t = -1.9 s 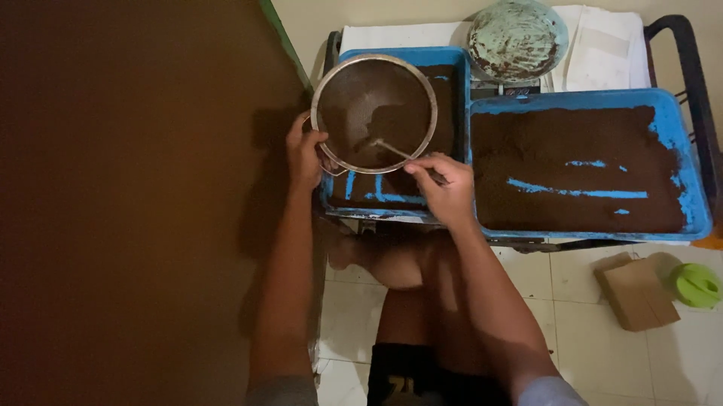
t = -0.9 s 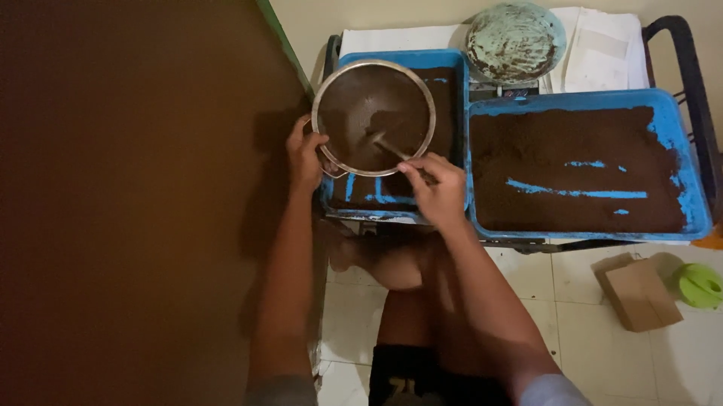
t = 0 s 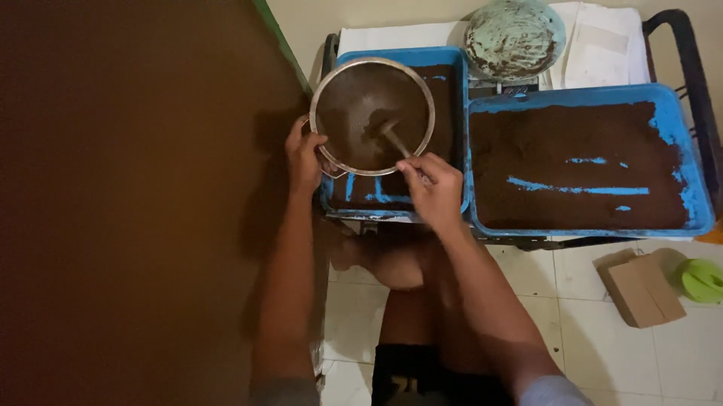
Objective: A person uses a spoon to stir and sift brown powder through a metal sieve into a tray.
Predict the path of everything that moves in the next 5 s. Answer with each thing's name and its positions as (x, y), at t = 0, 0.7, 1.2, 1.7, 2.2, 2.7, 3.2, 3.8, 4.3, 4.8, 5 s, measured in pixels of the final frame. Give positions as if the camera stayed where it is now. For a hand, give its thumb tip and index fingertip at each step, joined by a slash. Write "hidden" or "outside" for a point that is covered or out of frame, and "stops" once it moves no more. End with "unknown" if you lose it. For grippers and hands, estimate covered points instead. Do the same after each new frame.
metal spoon: (401, 148) (399, 154) (418, 146) (420, 137) (425, 136) (420, 136) (415, 134) (390, 149) (421, 123) (456, 128) (450, 125)
right hand: (399, 163)/(401, 167) (395, 167)/(398, 172) (418, 157)/(418, 165) (421, 146)/(420, 156) (428, 146)/(426, 155) (427, 146)/(425, 150) (419, 147)/(418, 151) (385, 162)/(385, 162) (456, 156)/(442, 137) (468, 136)/(456, 129) (466, 138)/(454, 133)

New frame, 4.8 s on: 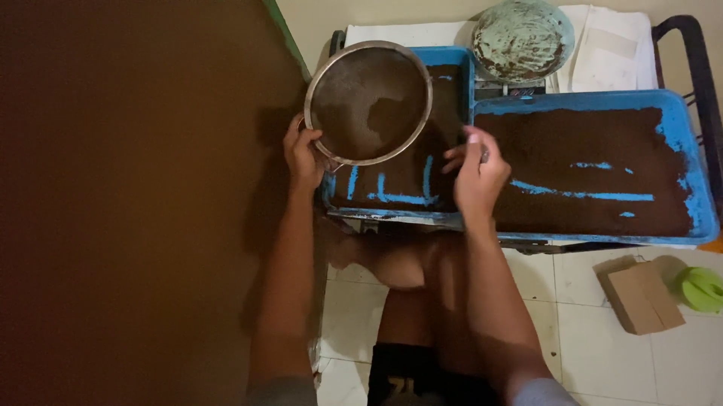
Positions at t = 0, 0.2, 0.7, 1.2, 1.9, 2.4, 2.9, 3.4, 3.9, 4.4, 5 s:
round metal sieve: (368, 103) (369, 104) (372, 108) (379, 118) stops
metal spoon: (462, 129) (456, 125) (478, 107) (418, 123) (417, 121) (425, 127) (408, 139) (414, 126) (406, 137) (427, 121) (415, 126)
left hand: (315, 130)/(309, 116) (319, 132)/(311, 114) (322, 133)/(314, 116) (326, 138)/(322, 120) stops
right hand: (474, 136)/(462, 129) (471, 139)/(459, 133) (502, 135)/(497, 115) (441, 127)/(431, 126) (431, 145)/(421, 131) (441, 153)/(432, 137) (419, 149)/(412, 138) (424, 132)/(418, 128) (423, 145)/(419, 148) (442, 134)/(435, 128) (427, 138)/(418, 134)

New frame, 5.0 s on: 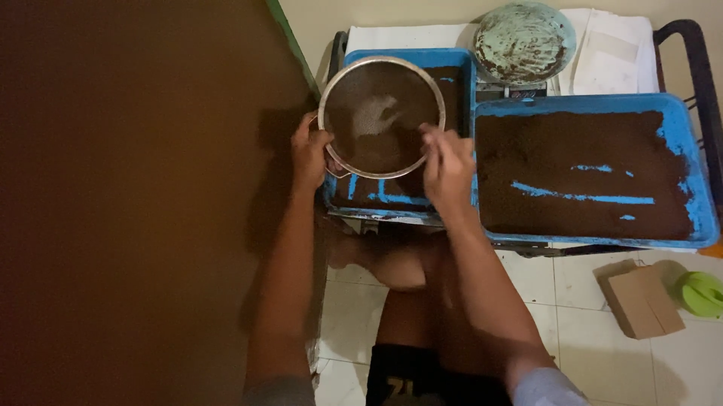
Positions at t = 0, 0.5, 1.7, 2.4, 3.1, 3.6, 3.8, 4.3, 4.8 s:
round metal sieve: (382, 117) (379, 115) (388, 131) (375, 105) (376, 114) stops
metal spoon: (418, 126) (400, 131) (436, 120) (451, 126) (434, 114) (425, 110) (408, 121) (404, 124) (417, 112)
right hand: (430, 139)/(420, 134) (415, 141)/(406, 134) (446, 131)/(439, 130) (478, 134)/(463, 135) (445, 129)/(437, 117) (433, 133)/(423, 121) (415, 143)/(407, 134) (417, 138)/(408, 131) (425, 133)/(415, 121)

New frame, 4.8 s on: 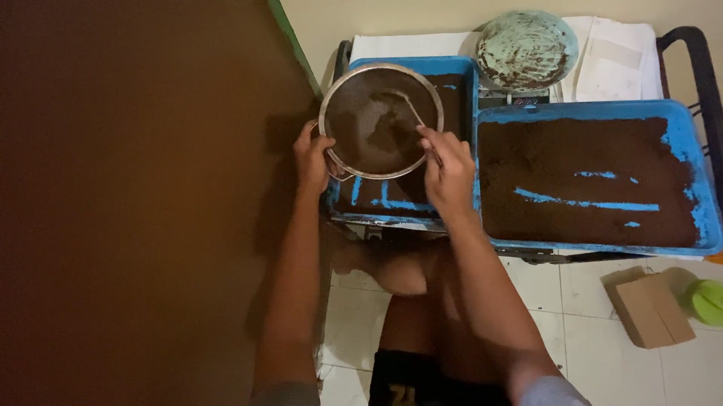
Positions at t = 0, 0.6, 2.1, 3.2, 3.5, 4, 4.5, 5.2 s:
metal spoon: (418, 120) (418, 122) (402, 141) (432, 152) (413, 137) (426, 125) stops
right hand: (426, 139)/(416, 128) (426, 141)/(417, 131) (419, 157)/(409, 152) (439, 165)/(439, 170) (415, 151)/(410, 147) (432, 147)/(426, 138) (432, 141)/(423, 129) (431, 139)/(421, 127)

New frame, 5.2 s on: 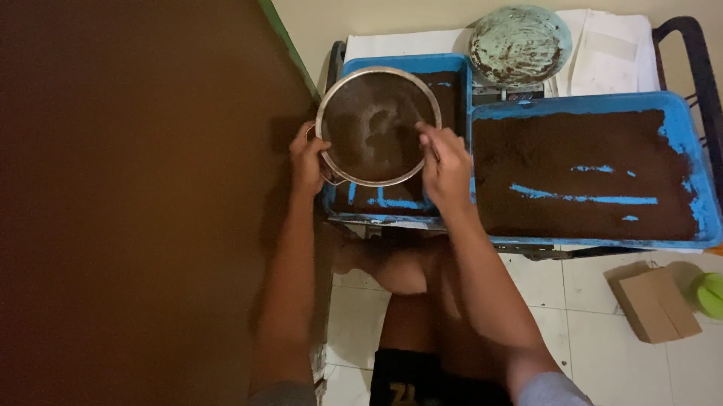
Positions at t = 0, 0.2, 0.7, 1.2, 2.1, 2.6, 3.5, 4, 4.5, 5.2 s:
metal spoon: (418, 118) (420, 123) (407, 134) (401, 137) (428, 113) (429, 118) (425, 121) (423, 116) (404, 131) (403, 133)
right hand: (424, 137)/(414, 126) (430, 138)/(419, 125) (418, 148)/(406, 136) (413, 144)/(403, 136) (447, 144)/(438, 131) (443, 140)/(436, 128) (434, 138)/(424, 128) (433, 135)/(422, 123) (418, 146)/(406, 138) (418, 154)/(406, 144)

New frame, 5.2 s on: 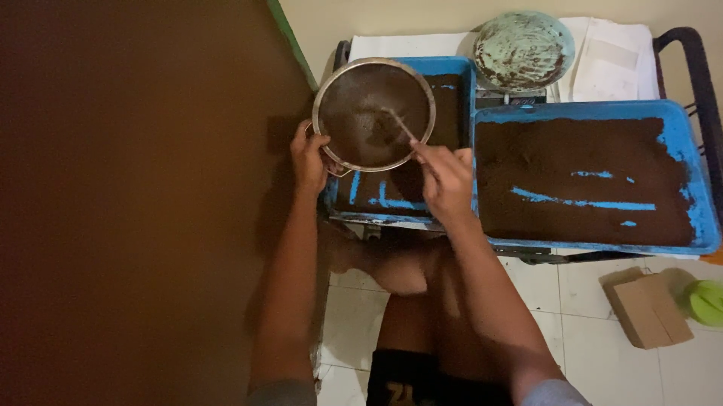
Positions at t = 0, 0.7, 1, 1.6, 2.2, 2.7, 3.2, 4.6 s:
round metal sieve: (374, 115) (358, 105) (359, 109) (363, 120) (361, 120) (364, 123) (365, 126) (369, 129)
metal spoon: (408, 133) (453, 131) (447, 133) (378, 152) (400, 138) (409, 135) (395, 147) (395, 143)
left hand: (327, 138)/(320, 125) (322, 140)/(306, 124) (318, 142)/(307, 128) (318, 152)/(310, 138) (318, 154)/(307, 139) (320, 152)/(312, 139) stops
right hand: (423, 154)/(410, 144) (468, 173)/(462, 156) (469, 175)/(461, 159) (391, 172)/(381, 164) (414, 169)/(403, 154) (422, 157)/(411, 142) (405, 159)/(393, 149) (413, 151)/(400, 143)

